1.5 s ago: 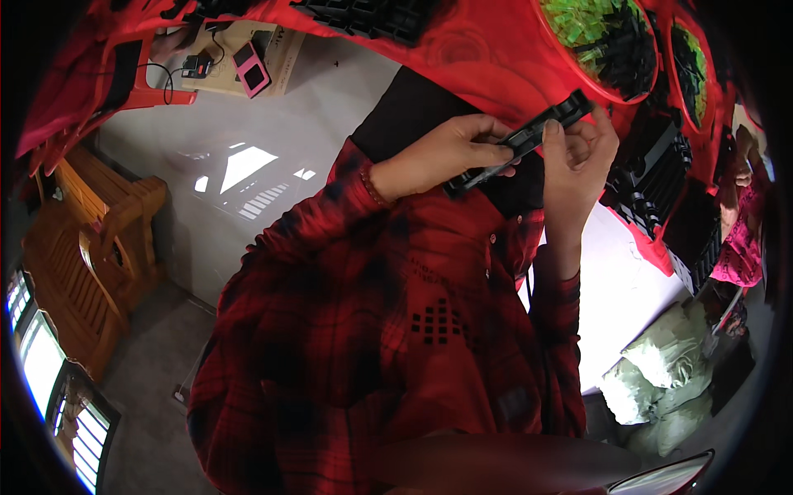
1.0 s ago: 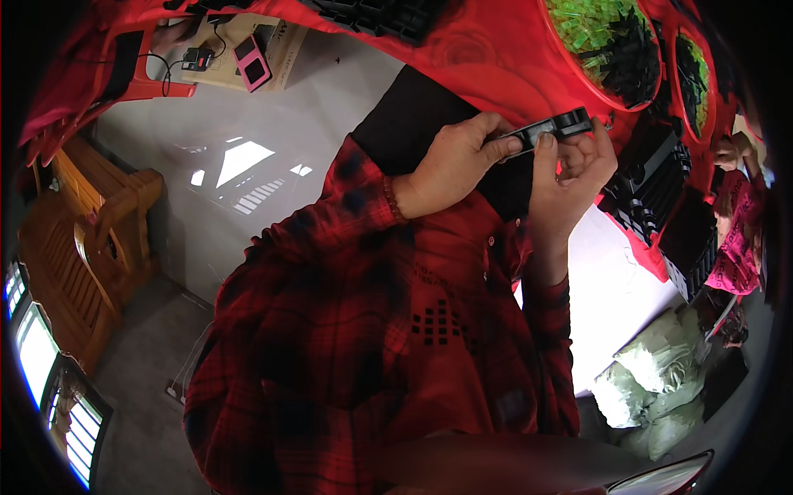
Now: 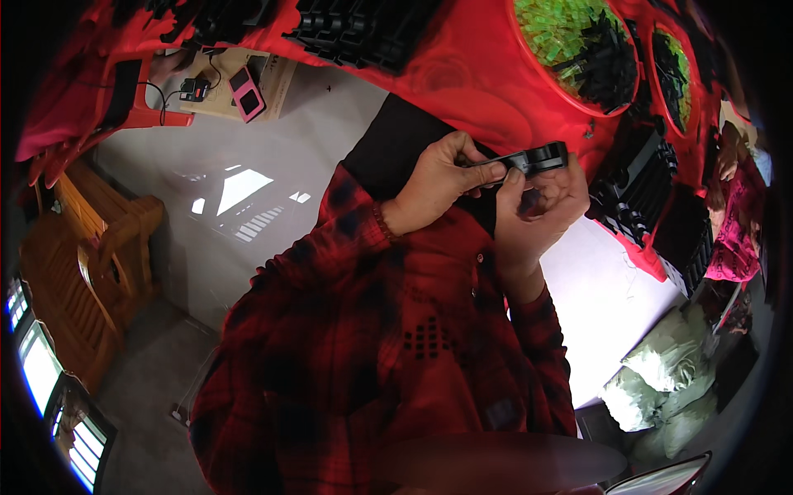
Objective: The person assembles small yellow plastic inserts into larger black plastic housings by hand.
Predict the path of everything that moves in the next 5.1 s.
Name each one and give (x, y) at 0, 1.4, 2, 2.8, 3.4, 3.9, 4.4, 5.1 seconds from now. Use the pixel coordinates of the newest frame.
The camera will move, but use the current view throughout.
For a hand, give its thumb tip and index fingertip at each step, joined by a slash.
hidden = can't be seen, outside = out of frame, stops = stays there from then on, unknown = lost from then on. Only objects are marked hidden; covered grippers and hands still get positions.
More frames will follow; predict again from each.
long black plastic housing: (506, 166) (504, 147) (509, 125) (493, 101) (522, 133) (523, 143) (522, 154) (520, 157)
left hand: (494, 169)/(476, 166) (479, 151)/(475, 150) (453, 51)/(484, 91) (490, 109)/(493, 100) (509, 141)/(515, 114) (512, 150)/(507, 150) (514, 158)/(500, 173) (511, 158)/(502, 165)
right hand: (509, 170)/(569, 157) (543, 148)/(582, 137) (578, 161)/(583, 146) (484, 195)/(494, 153) (597, 110)/(588, 75) (593, 125)/(577, 92) (584, 139)/(580, 105) (579, 157)/(585, 120)

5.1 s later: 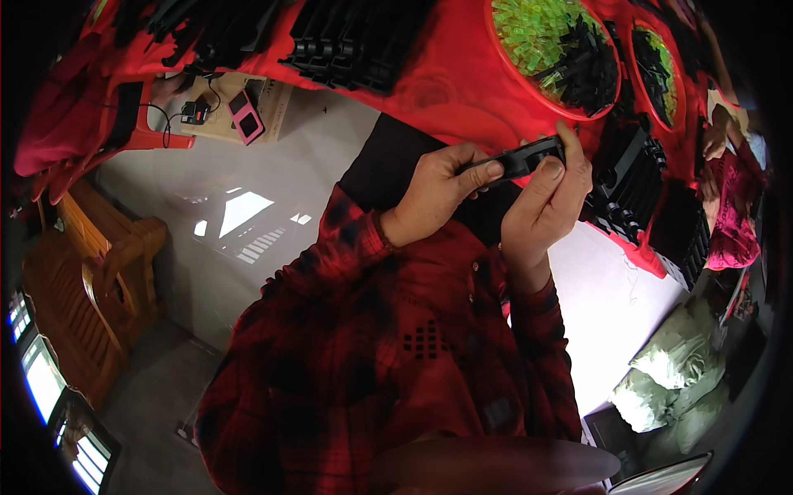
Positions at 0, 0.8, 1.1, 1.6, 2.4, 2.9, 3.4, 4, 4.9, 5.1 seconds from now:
long black plastic housing: (506, 165) (490, 149) (482, 146) (476, 145) (475, 148) (470, 158) (471, 158) (477, 146) (487, 149) (486, 148)
left hand: (498, 167)/(491, 174) (478, 155)/(479, 138) (474, 154)/(469, 138) (470, 155)/(463, 142) (473, 153)/(462, 145) (463, 170)/(479, 164) (466, 175)/(484, 166) (480, 155)/(468, 157) stops
right hand: (561, 159)/(564, 124) (556, 157)/(570, 135) (504, 167)/(501, 144) (497, 164)/(491, 149) (495, 165)/(490, 148) (492, 144)/(495, 142) (491, 146)/(496, 144) (492, 143)/(498, 142) (519, 149)/(519, 139) (513, 148)/(511, 139)

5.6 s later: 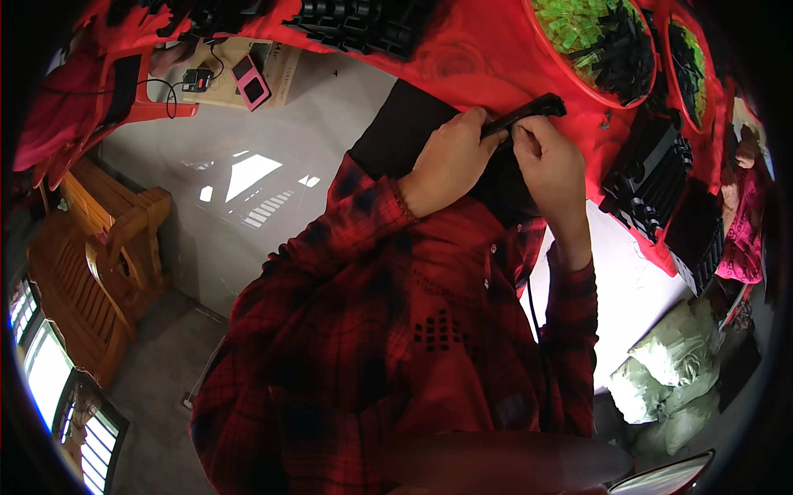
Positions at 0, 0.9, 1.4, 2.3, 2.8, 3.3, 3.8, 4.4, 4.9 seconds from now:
long black plastic housing: (498, 126) (497, 123) (498, 123) (503, 140) (504, 133) (509, 137) (509, 146) (503, 128) (508, 118)
left hand: (497, 132)/(483, 126) (493, 134)/(486, 122) (493, 136)/(487, 121) (504, 153)/(498, 133) (501, 151)/(496, 136) (503, 151)/(491, 136) (504, 153)/(487, 146) (501, 135)/(492, 130) (506, 118)/(499, 118)
right hand: (522, 133)/(521, 129) (515, 126)/(516, 130) (507, 130)/(517, 126) (518, 147)/(519, 148) (518, 148)/(516, 147) (516, 152)/(523, 149) (550, 150)/(559, 137) (525, 106)/(529, 104) (531, 88)/(532, 94)

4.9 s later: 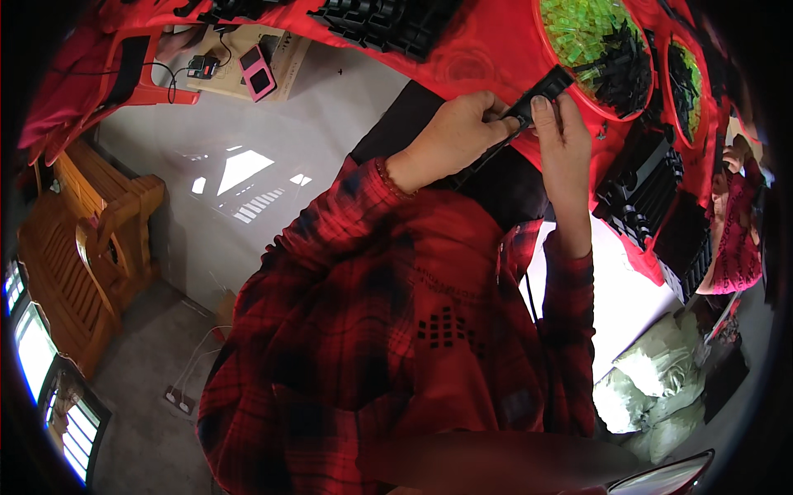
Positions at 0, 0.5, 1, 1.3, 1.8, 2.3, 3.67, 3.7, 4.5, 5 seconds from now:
long black plastic housing: (513, 124) (514, 132) (518, 139) (509, 129) (512, 115) (511, 104) (512, 99) (513, 99) (510, 101) (527, 93)
small yellow plastic insert: hidden hidden hidden hidden hidden hidden hidden hidden (556, 109) (562, 132)
left hand: (511, 124)/(503, 124) (507, 133)/(509, 129) (517, 141)/(517, 135) (499, 141)/(490, 124) (502, 121)/(509, 101) (500, 102)/(506, 90) (501, 101)/(498, 89) (501, 101)/(498, 89) (504, 101)/(498, 87) (508, 100)/(539, 99)
right hand: (537, 97)/(536, 103) (542, 98)/(534, 104) (545, 102)/(534, 105) (543, 111)/(528, 106) (587, 57)/(590, 45) (567, 52)/(580, 41) (535, 108)/(532, 98) (535, 108)/(532, 98) (562, 117)/(565, 109) (567, 140)/(570, 130)

